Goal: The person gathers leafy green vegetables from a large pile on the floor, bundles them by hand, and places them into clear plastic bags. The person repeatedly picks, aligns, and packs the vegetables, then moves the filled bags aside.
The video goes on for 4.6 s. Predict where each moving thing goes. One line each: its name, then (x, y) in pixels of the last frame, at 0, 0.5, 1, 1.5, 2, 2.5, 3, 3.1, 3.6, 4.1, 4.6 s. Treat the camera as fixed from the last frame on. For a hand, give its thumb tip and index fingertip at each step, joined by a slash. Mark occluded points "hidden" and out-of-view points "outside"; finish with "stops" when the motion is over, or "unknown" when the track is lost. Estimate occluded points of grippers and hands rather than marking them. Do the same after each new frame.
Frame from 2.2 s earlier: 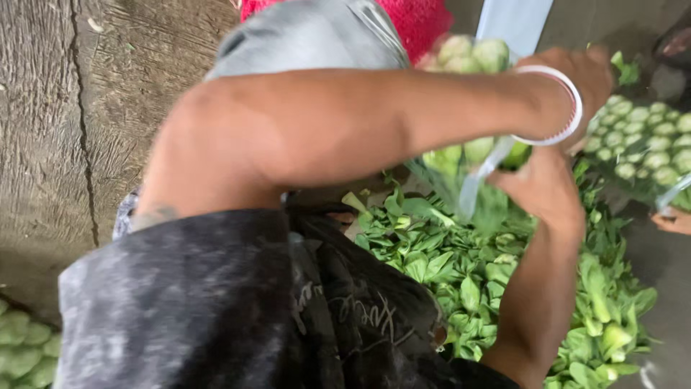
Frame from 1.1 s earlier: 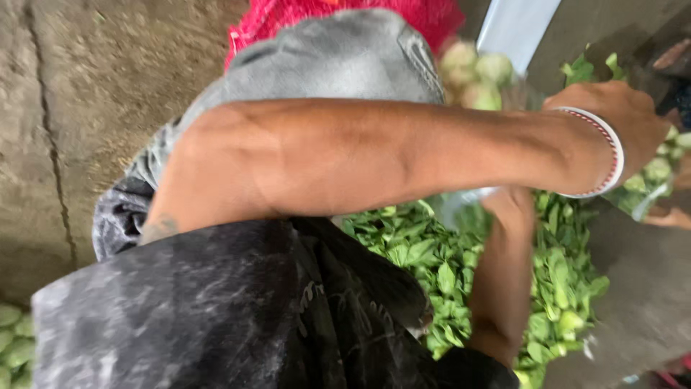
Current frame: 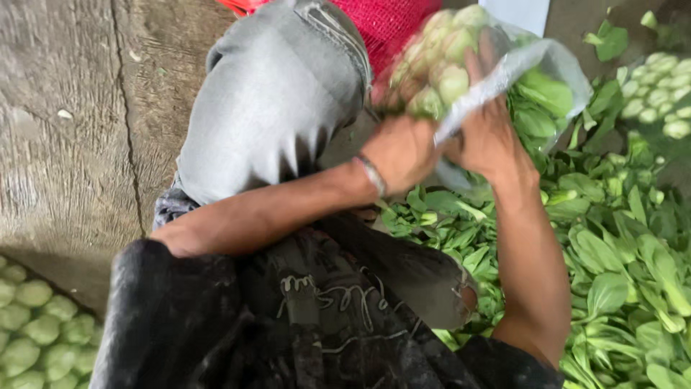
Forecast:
clear plastic bag of bok choy: (480, 92) (475, 99) (441, 86) (467, 103) (478, 132) (478, 132) (478, 132) (478, 132) (478, 132) (467, 125) (500, 114)
single bok choy head: hidden hidden hidden hidden hidden hidden hidden (413, 241) (425, 238) (583, 188) (508, 69)
left hand: (443, 144)/(427, 145) (420, 158)/(418, 159) (394, 94)/(392, 81) (388, 110)/(369, 102) (385, 199)/(379, 191) (376, 203)/(367, 193) (386, 234)/(394, 218) (392, 236)/(400, 218) (464, 127)/(463, 118) (501, 30)/(500, 0) (537, 29)/outside
right hand: (440, 136)/(454, 50) (400, 118)/(439, 52) (384, 89)/(407, 31) (398, 126)/(447, 85) (417, 236)/(421, 234) unknown

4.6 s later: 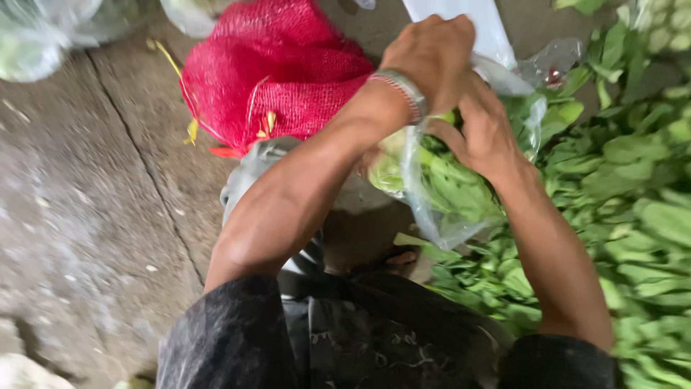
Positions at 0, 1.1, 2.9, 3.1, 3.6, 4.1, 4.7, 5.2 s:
clear plastic bag of bok choy: (453, 162) (477, 146) (432, 172) stops
single bok choy head: (445, 121) (505, 117) hidden hidden hidden hidden hidden hidden
bunch of bok choy: hidden hidden (621, 217) (629, 299) (421, 248) (447, 238) (469, 263) (448, 239)
left hand: (459, 74)/(454, 45) (618, 127)/(630, 118) (565, 234)/(547, 196) (579, 322)/(607, 269) (435, 256)/(427, 245) (459, 252)/(453, 237) (460, 275)/(478, 249) (446, 253)/(454, 240)
right hand: (426, 133)/(444, 88) (506, 134)/(525, 110) (689, 253)/(689, 233) (628, 301)/(635, 281) (486, 273)/(504, 273) (476, 263)/(481, 269) (457, 279)/(501, 262) unknown

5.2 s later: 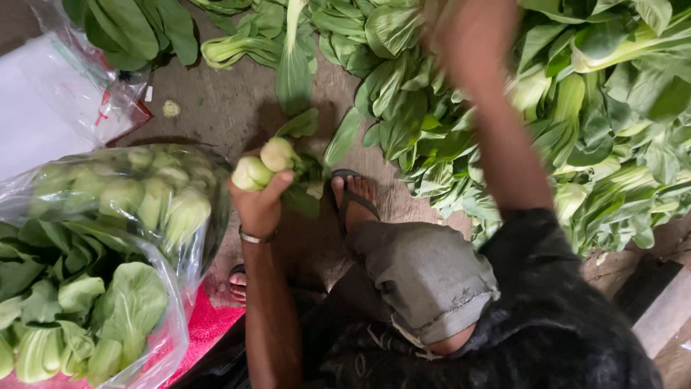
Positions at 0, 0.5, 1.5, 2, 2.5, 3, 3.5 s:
bunch of bok choy: (270, 165) (276, 139) (263, 168) (257, 162) (237, 173) (246, 165) (257, 173)
large pale bok choy head: hidden (411, 43) (504, 98) stops
left hand: (289, 170)/(275, 152) (301, 144)/(281, 129) (266, 159)/(248, 156) (251, 153)/(238, 150) (240, 163)/(230, 159) (253, 157)/(242, 155) (267, 166)/(259, 170)

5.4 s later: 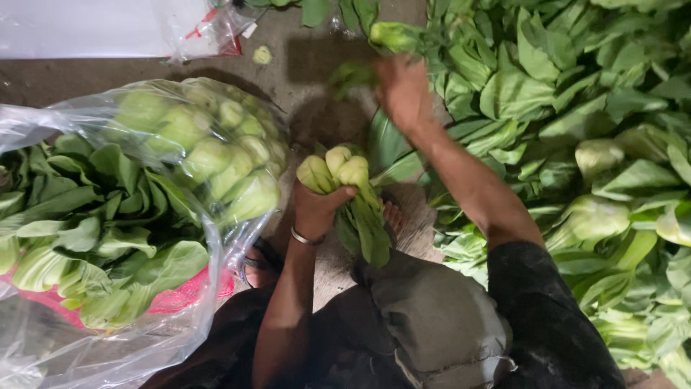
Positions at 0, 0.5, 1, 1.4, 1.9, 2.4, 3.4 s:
bunch of bok choy: (343, 186) (329, 194) (329, 206) (336, 209) (331, 208) (327, 205) (364, 188)
small bok choy sprigs: (397, 37) (404, 73) (411, 105) (378, 131) (389, 159) (356, 134) (400, 228)
left hand: (354, 189)/(341, 164) (335, 194)/(323, 165) (334, 215)/(330, 181) (348, 217)/(343, 181) (343, 220)/(335, 189) (339, 213)/(328, 181) (377, 199)/(365, 163)
right hand: (379, 76)/(374, 57) (397, 78)/(401, 57) (402, 61)/(417, 58) (368, 117)/(392, 97) (384, 155)/(389, 144) (345, 140)/(341, 109) (398, 202)/(403, 148)

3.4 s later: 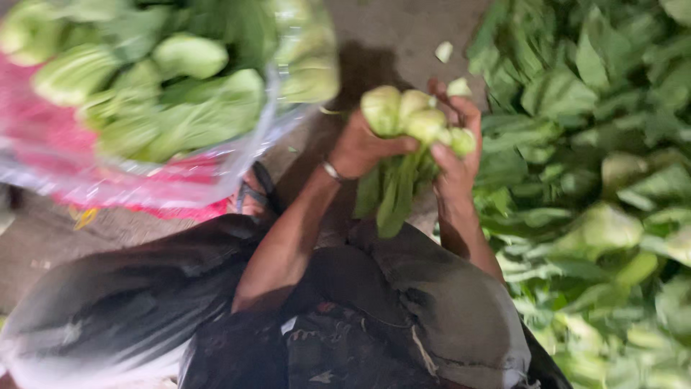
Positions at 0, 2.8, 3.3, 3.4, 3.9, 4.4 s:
clear plastic bag of bok choy: (173, 81) hidden (169, 47) (172, 50) (189, 71) (211, 35)
bunch of bok choy: (402, 132) hidden outside hidden hidden hidden

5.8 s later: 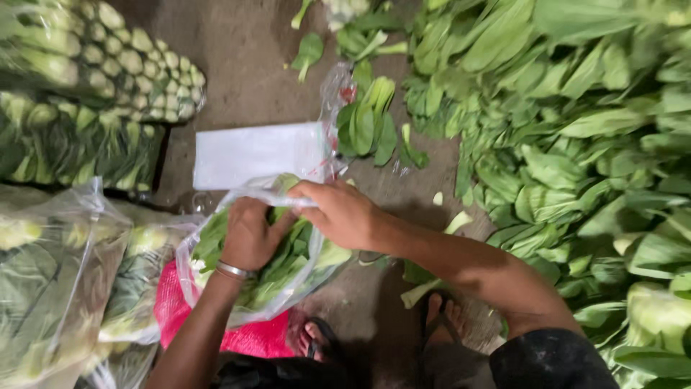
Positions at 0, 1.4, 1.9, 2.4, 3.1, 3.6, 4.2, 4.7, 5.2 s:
leafy bok choy head: hidden hidden hidden outside (451, 229) (389, 248) (391, 244) (446, 263) (459, 273)
small bok choy head: hidden hidden hidden hidden hidden hidden (462, 214) (483, 255) (510, 276)
left hand: (295, 215)/(282, 200) (291, 297)/(275, 252) (365, 387)/(375, 361) (421, 325)/(428, 309) (452, 280)/(409, 223) (402, 257)/(377, 224) (410, 242)/(394, 226) (469, 271)/(445, 253) (484, 280)/(453, 261)
right hand: (300, 208)/(289, 191) (568, 40)/(588, 38) unknown

